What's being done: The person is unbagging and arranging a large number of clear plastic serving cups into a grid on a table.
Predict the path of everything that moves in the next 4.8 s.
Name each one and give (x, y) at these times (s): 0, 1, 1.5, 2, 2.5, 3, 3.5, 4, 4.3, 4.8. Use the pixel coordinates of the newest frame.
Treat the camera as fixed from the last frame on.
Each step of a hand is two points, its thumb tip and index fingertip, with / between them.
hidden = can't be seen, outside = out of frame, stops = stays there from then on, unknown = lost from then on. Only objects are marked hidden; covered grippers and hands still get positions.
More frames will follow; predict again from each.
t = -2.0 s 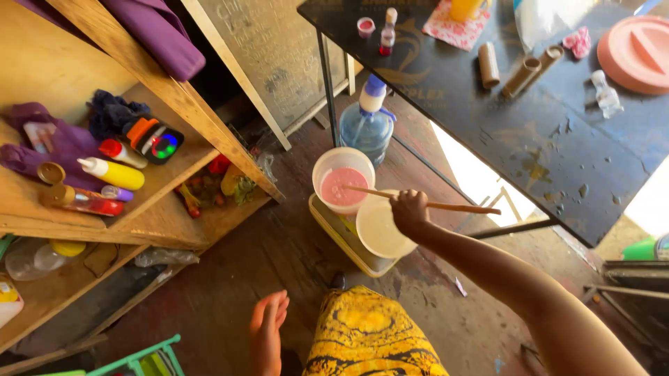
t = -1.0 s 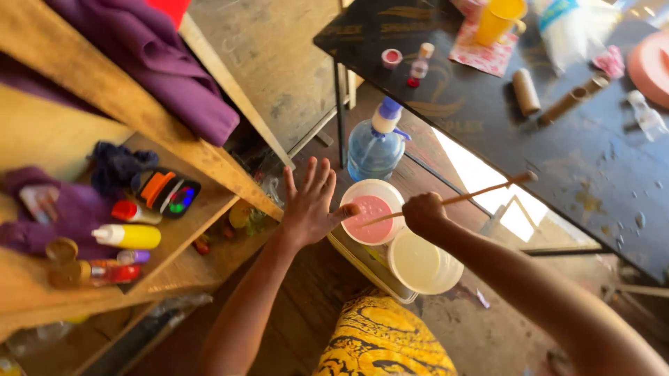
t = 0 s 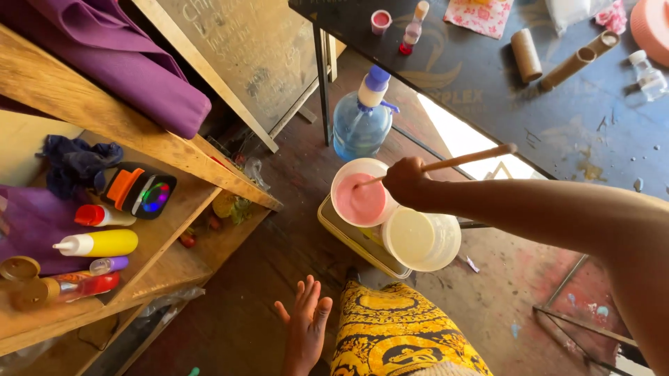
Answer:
long wooden stirring stick: (431, 167) (435, 176) (481, 183) (483, 173) (476, 177) (484, 175) (481, 176) (486, 176) (488, 177) (520, 180)
left hand: (327, 299)/(318, 281) (308, 295)/(302, 276) (308, 284)/(303, 262) (305, 292)/(301, 270) (310, 294)/(305, 271) (310, 296)/(305, 272) (311, 299)/(306, 275) (312, 298)/(307, 274) (310, 297)/(306, 274) (329, 295)/(321, 269)
right hand: (414, 184)/(411, 181) (419, 200)/(411, 196) (456, 210)/(448, 199) (450, 200)/(447, 192) (447, 208)/(446, 200) (453, 202)/(446, 193) (448, 200)/(448, 196) (450, 205)/(448, 199) (455, 203)/(451, 196) (475, 200)/(479, 198)

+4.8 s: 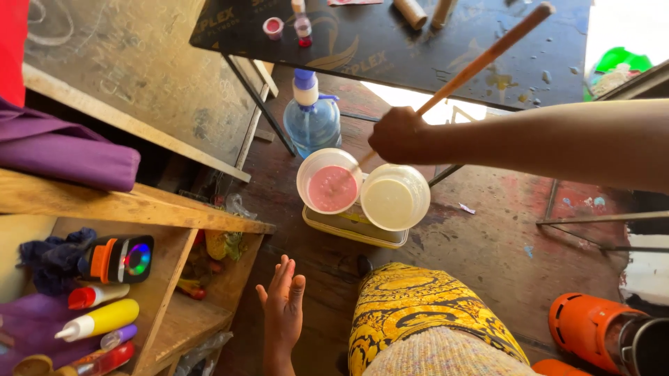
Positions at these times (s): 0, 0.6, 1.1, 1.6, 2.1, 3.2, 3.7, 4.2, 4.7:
long wooden stirring stick: (421, 112) (544, 212) outside outside outside outside outside outside outside
left hand: (299, 277)/(292, 261) (354, 288)/(320, 267) (603, 312)/(540, 270) (610, 178)/(541, 152) (657, 60)/(593, 39) outside outside outside outside
right hand: (394, 145)/(398, 142) outside outside outside outside outside outside outside outside

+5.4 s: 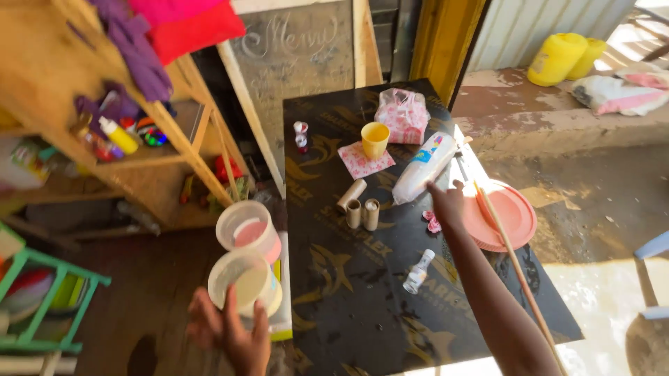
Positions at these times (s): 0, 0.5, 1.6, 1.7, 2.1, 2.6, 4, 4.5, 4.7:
stack of clear plastic cups in a plastic sleeve: (424, 167) (420, 151) (282, 314) (277, 324) (253, 330) (254, 336) (410, 309) (367, 278) (337, 270)
left hand: (261, 304)/(234, 289) (183, 264)/(169, 246) (300, 345)/(272, 294) (297, 356)/(271, 303) (257, 369)/(239, 301) outside/(243, 280) (402, 294)/(406, 281) (346, 240)/(347, 233) (276, 238)/(272, 221)
right hand: (423, 183)/(454, 182) (393, 162)/(428, 173) (323, 339)/(316, 344) (321, 345)/(327, 351) (277, 321)/(280, 325) (219, 270)/(219, 263) outside (373, 228)/(373, 234) (344, 222)/(355, 247)

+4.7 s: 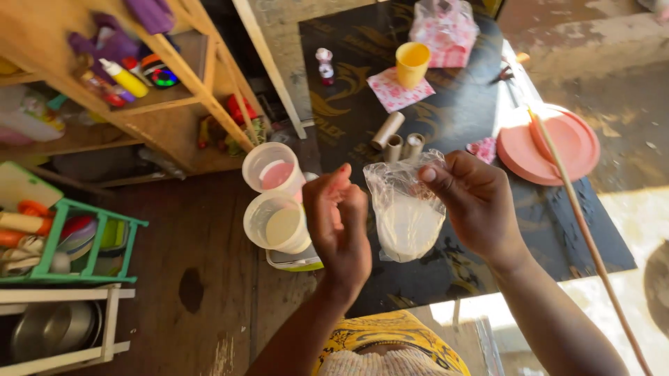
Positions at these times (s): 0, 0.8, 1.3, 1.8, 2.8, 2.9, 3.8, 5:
stack of clear plastic cups in a plastic sleeve: (408, 217) (392, 214) (409, 232) (414, 237) (402, 324) (403, 329) (401, 226) (420, 215)
left hand: (353, 189)/(347, 171) (377, 184)/(368, 180) (413, 226)/(403, 197) (404, 196)/(414, 195) unknown
right hand: (424, 167)/(436, 194) (430, 169)/(438, 172) (422, 189)/(411, 182) (438, 197)/(428, 195) outside (501, 369)/outside (442, 196)/(451, 198) (416, 257)/(423, 211)

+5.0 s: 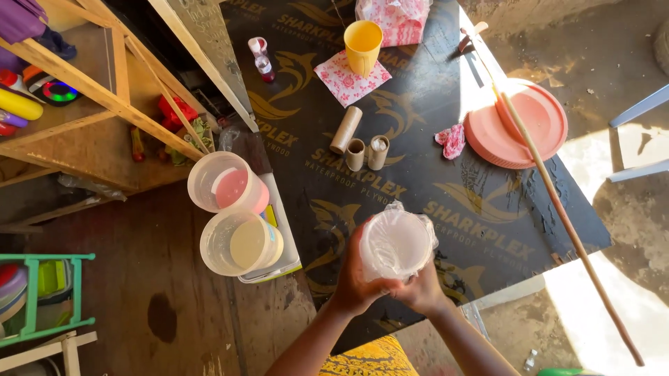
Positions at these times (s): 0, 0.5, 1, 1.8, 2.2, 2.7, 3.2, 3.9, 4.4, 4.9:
stack of clear plastic cups in a plastic sleeve: (397, 245) (409, 262) (407, 255) (380, 248) (368, 272) (363, 280) (347, 296) (327, 300) (330, 317) (356, 331)
left hand: (399, 288)/(374, 223) (362, 246)/(382, 226) (363, 257)/(369, 252) (384, 300)/(366, 227) (366, 322)/(353, 251) (360, 344)/(333, 264) (326, 360)/(313, 275) (311, 359)/(295, 296) outside/(313, 304) outside/(339, 310)
right hand: (400, 298)/(399, 233) (357, 335)/(386, 271) (366, 279)/(395, 227) (412, 259)/(385, 216) (404, 307)/(377, 237) (374, 330)/(376, 210) (367, 339)/(375, 212) (311, 361)/(325, 230) outside/(322, 267) outside/(331, 292)

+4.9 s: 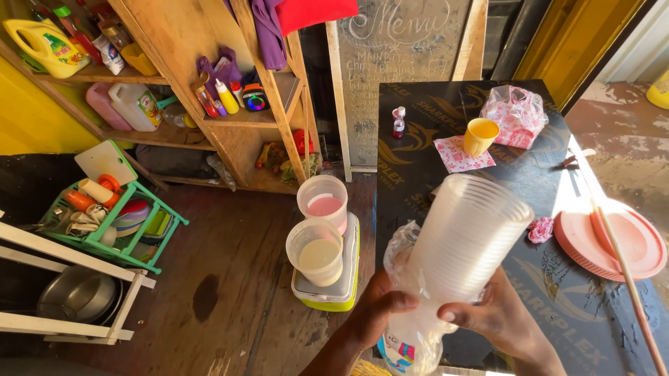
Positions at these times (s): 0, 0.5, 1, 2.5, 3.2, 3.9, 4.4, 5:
stack of clear plastic cups in a plastic sleeve: (450, 263) (437, 261) (440, 260) (444, 277) (440, 285) (431, 299) (422, 302) (426, 314)
left hand: (411, 299)/(433, 260) (432, 293)/(438, 266) (436, 292)/(447, 263) (429, 302)/(460, 268) (412, 309)/(437, 274) (399, 328)/(430, 284) (386, 324)/(403, 280) (391, 340)/(409, 291)
right hand: (443, 309)/(433, 244) (469, 262)/(444, 202) (447, 292)/(436, 222) (465, 287)/(449, 234) (450, 311)/(448, 243) (430, 339)/(440, 268) (444, 350)/(464, 326) (441, 359)/(451, 355)

